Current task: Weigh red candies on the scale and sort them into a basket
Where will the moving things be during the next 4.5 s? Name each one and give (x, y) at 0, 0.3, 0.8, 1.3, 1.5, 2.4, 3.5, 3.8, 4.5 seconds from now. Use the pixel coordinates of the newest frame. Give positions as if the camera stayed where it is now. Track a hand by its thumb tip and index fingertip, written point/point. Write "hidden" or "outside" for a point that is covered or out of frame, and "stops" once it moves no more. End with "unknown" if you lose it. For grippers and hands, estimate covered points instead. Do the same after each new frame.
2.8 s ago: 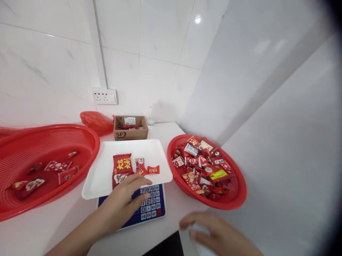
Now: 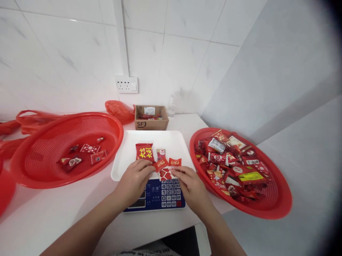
dark red packet with white label: (142, 167) (142, 167) (135, 164) (137, 167) stops
red snack packet with gold edges: hidden hidden hidden hidden (221, 159) (178, 194) (166, 192) (170, 191) (175, 204)
left hand: (149, 170)/(157, 170) (161, 180)/(164, 173) (156, 183)/(160, 176) (162, 191)/(169, 185) (165, 191)/(171, 187) (168, 194)/(169, 201) (161, 188)/(158, 165) (165, 193)/(161, 163) (173, 208)/(165, 212)
right hand: (181, 177)/(169, 173) (175, 179)/(165, 173) (216, 170)/(208, 163) unknown

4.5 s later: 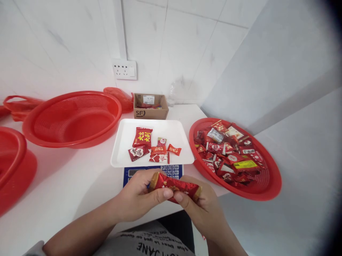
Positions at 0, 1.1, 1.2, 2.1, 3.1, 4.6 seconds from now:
dark red packet with white label: (138, 152) (138, 152) (138, 152) hidden (138, 152) (97, 130)
red snack packet with gold edges: (175, 187) (174, 186) (172, 185) (156, 144) (153, 145) (153, 145)
left hand: (174, 190)/(165, 195) (172, 193)/(167, 184) (174, 195)/(166, 189) (156, 159)/(156, 142) (138, 166)/(143, 156) (129, 134)/(127, 119)
right hand: (172, 189)/(176, 201) (178, 186)/(176, 191) (176, 184)/(175, 191) (180, 166)/(176, 156) (187, 180)/(184, 179) (186, 177)/(181, 183)

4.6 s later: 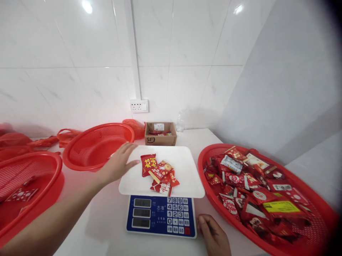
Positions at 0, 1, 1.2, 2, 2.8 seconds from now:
large red packet with yellow characters: (149, 164) (145, 172) (126, 164) (109, 150) (109, 150)
dark red packet with white label: (112, 156) (100, 155) stops
small orange-red candy: (173, 178) (173, 178) (173, 178) (174, 178) (176, 197)
red snack packet with gold edges: (160, 171) (154, 153) (136, 139) (116, 154) (116, 154)
left hand: (138, 160)/(138, 146) (153, 157)/(153, 142) (136, 144)/(133, 130) (180, 195)/(179, 169) (176, 207)/(175, 193)

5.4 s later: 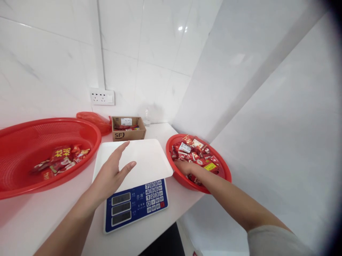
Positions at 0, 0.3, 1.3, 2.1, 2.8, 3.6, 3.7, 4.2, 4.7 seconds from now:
red and white pyramid candy packet: hidden hidden hidden (141, 167) (136, 164) (136, 176) (136, 177) (139, 181) (143, 181)
red and white pyramid candy packet: hidden hidden hidden (161, 166) (154, 171) (147, 165) (147, 166) (154, 165) (153, 164)
left hand: (133, 159)/(128, 142) (135, 161)/(131, 144) (136, 162)/(133, 146) (145, 168)/(148, 171) (131, 165)/(137, 168) (145, 185)/(144, 170) (145, 184)/(143, 174) (143, 183)/(138, 182) (137, 192)/(145, 184)

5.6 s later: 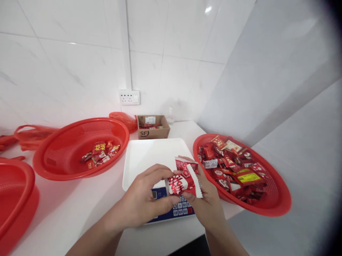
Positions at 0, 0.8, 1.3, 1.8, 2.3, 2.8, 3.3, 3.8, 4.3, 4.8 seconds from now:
red and white pyramid candy packet: (183, 183) (181, 182) (179, 181) (175, 179) (180, 185) (181, 196) (181, 199) (181, 201) (176, 188) (168, 177)
red and white pyramid candy packet: (188, 166) (190, 168) (191, 168) (188, 170) (190, 169) (185, 172) (185, 171) (188, 178) (188, 173) (189, 172)
left hand: (177, 196)/(178, 184) (175, 191)/(171, 176) (167, 183)/(174, 180) (166, 180)/(173, 180) (178, 196)/(178, 178) (172, 194)/(178, 200) (167, 195)/(175, 199) (176, 201)/(178, 200) (170, 193)/(176, 182) (171, 186)/(163, 166)
right hand: (177, 190)/(172, 170) (178, 186)/(172, 173) (180, 184)/(171, 173) (176, 184)/(170, 174) (179, 188)/(171, 175) (168, 208)/(171, 185) (167, 204)/(171, 187) (169, 199)/(171, 189) (179, 189)/(175, 190) (180, 188)/(177, 170)

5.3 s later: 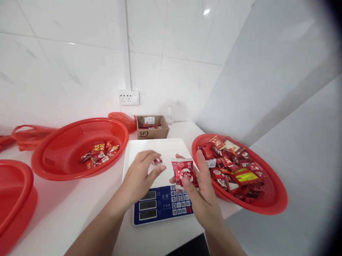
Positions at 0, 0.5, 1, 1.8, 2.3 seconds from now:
red and white pyramid candy packet: (184, 173) (182, 177) (171, 175) (170, 190) (171, 188)
left hand: (162, 164)/(162, 158) (167, 169)/(164, 172) (160, 164)/(158, 174) (170, 201)/(181, 183) (173, 210)/(188, 192)
right hand: (184, 176)/(193, 151) (174, 181)/(183, 153) (173, 183)/(164, 172) (178, 195)/(156, 199) (181, 195)/(160, 178)

